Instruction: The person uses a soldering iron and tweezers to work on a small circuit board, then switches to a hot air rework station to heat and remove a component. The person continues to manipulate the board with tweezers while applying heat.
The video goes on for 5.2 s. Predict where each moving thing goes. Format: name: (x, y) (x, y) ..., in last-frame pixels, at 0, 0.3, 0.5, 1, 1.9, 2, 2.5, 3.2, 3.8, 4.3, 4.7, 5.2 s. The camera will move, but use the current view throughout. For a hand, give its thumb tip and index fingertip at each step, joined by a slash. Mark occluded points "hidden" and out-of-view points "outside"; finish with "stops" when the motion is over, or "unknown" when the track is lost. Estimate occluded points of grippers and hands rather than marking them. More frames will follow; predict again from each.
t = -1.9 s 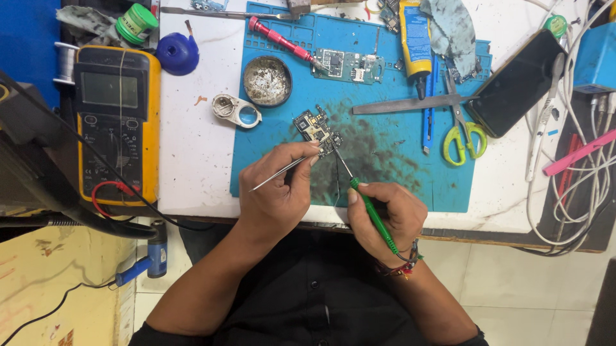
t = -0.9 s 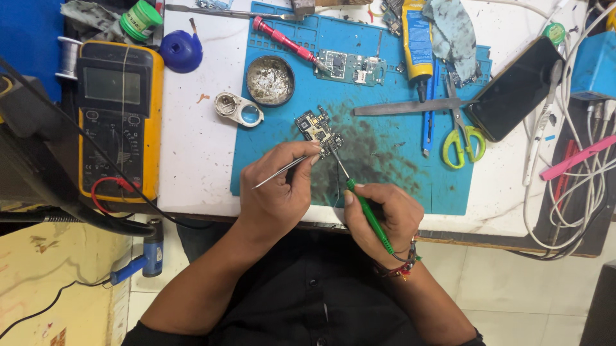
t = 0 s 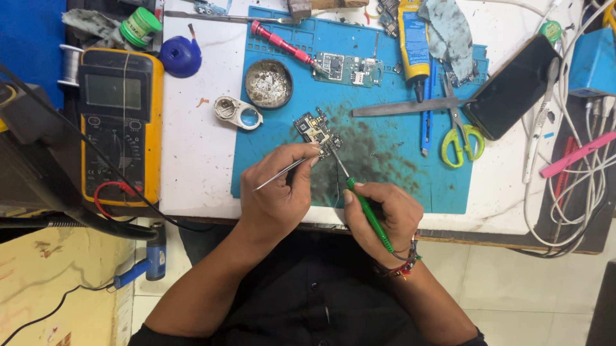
green soldering iron: (364, 204) (363, 204) (364, 204) (366, 205) (365, 203) (365, 203) (365, 203) (365, 202) (365, 201) (366, 205) (360, 174) (358, 156)
metal tweezers: (286, 170) (286, 169) (286, 168) (285, 169) (285, 170) (285, 170) (286, 169) (284, 170) (285, 168) (285, 168) (251, 167) (240, 164)
left hand: (312, 157)/(311, 149) (313, 156)/(311, 148) (313, 156)/(311, 148) (314, 155)/(312, 147) (314, 155)/(313, 147) (313, 155)/(313, 148) (313, 155)/(313, 147) (313, 155)/(313, 147) (313, 154)/(311, 146) (313, 154)/(311, 146) (290, 156)/(281, 145) (275, 156)/(265, 145)
right hand: (349, 191)/(360, 187) (350, 191)/(360, 187) (350, 190)/(360, 187) (353, 190)/(363, 188) (350, 190)/(360, 186) (351, 189)/(361, 186) (351, 190)/(361, 186) (350, 188)/(361, 185) (350, 188)/(360, 185) (353, 189)/(363, 185) (323, 178)/(349, 142) (325, 160)/(344, 125)

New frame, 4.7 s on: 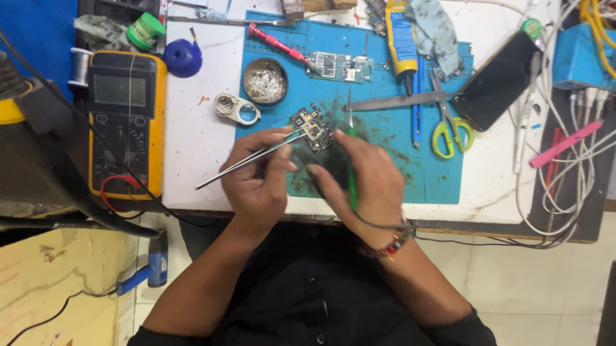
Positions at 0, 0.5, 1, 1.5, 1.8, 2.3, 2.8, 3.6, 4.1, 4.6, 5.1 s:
green soldering iron: (352, 163) (349, 145) (341, 134) (340, 142) (382, 173) (368, 181) stops
metal tweezers: (250, 160) (239, 156) (238, 159) (253, 156) (280, 157) stops
left hand: (286, 149)/(278, 138) (273, 149)/(263, 138) (271, 148)/(261, 138) (287, 148)/(281, 133) (306, 145)/(307, 134) stops
right hand: (318, 169)/(341, 133) (319, 151)/(335, 116) (303, 145)/(332, 102) (308, 158)/(336, 109) (367, 171)/(373, 145) (353, 172)/(361, 165) stops

